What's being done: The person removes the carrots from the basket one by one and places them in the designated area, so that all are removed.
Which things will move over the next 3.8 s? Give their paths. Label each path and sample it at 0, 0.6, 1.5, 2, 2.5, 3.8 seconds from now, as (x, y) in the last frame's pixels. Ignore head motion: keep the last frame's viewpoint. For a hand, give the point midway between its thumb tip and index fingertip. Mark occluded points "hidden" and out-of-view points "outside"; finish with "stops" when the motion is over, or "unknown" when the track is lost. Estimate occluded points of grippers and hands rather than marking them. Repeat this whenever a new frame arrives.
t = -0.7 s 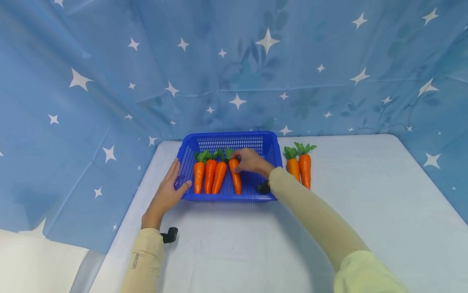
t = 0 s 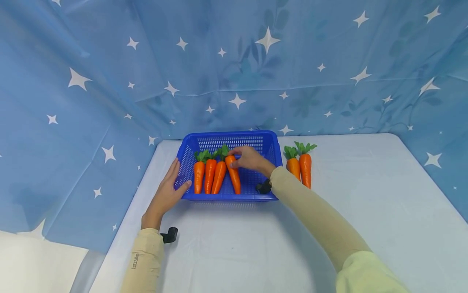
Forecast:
orange toy carrot with green leaves: (233, 173) (235, 167) (247, 158) (255, 155) (266, 153) (294, 152)
right hand: (232, 161) (234, 153) (247, 142) (257, 139) (270, 136) (301, 136)

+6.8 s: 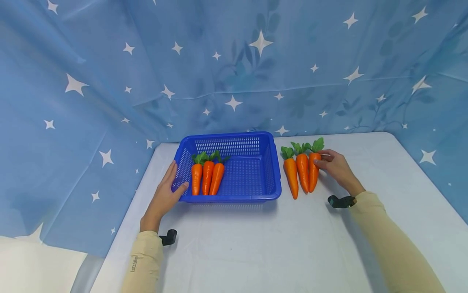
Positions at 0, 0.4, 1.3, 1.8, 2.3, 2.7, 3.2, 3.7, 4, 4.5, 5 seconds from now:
right hand: (321, 157) (320, 157) (324, 155) (327, 150) (324, 140) (315, 132) (300, 125) (284, 120) (273, 121) (266, 122) (254, 125)

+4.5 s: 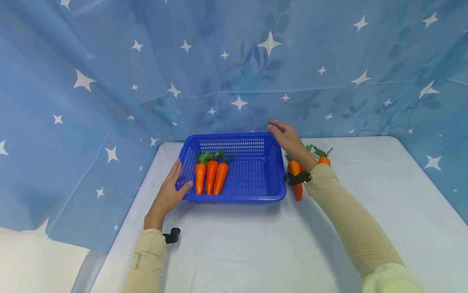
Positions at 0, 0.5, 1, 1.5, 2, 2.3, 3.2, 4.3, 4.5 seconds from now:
right hand: (272, 123) (260, 125) (247, 129) (234, 136) (225, 149) (224, 154) (222, 162) stops

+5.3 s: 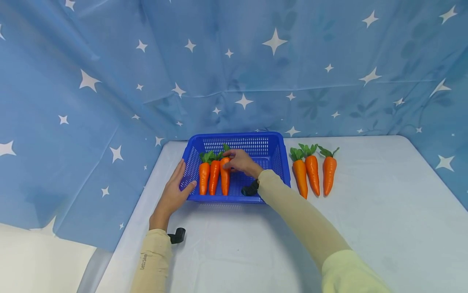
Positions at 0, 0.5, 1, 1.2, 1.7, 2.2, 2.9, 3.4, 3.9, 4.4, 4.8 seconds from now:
orange toy carrot with green leaves: (225, 174) (225, 174) (225, 173) (225, 173) (223, 169) (224, 165) (241, 161) (253, 156) (263, 152) (273, 151) (280, 151)
right hand: (226, 162) (225, 161) (225, 159) (224, 158) (223, 153) (225, 148) (242, 142) (256, 138) (266, 135) (276, 134) (284, 133)

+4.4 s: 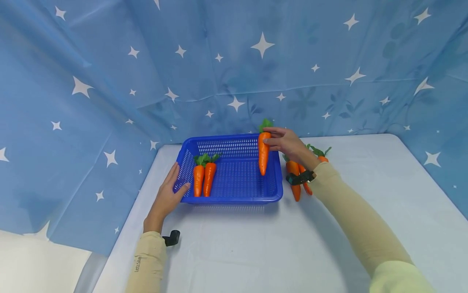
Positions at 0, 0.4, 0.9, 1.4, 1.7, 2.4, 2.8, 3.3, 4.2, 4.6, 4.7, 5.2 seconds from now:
orange toy carrot with green leaves: (264, 151) (271, 151) (281, 151) (293, 155) (299, 154) (314, 158) (321, 161) (328, 163) (338, 168) (335, 171) stops
right hand: (267, 135) (275, 134) (284, 134) (296, 137) (303, 137) (318, 141) (325, 144) (333, 147) (343, 152) (341, 155) stops

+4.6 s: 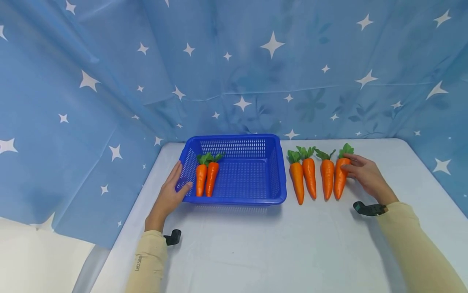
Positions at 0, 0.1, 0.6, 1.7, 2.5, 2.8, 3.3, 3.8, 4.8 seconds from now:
right hand: (347, 159) (346, 160) (344, 160) (348, 156) (351, 149) (350, 142) (340, 134) (324, 126) (280, 118)

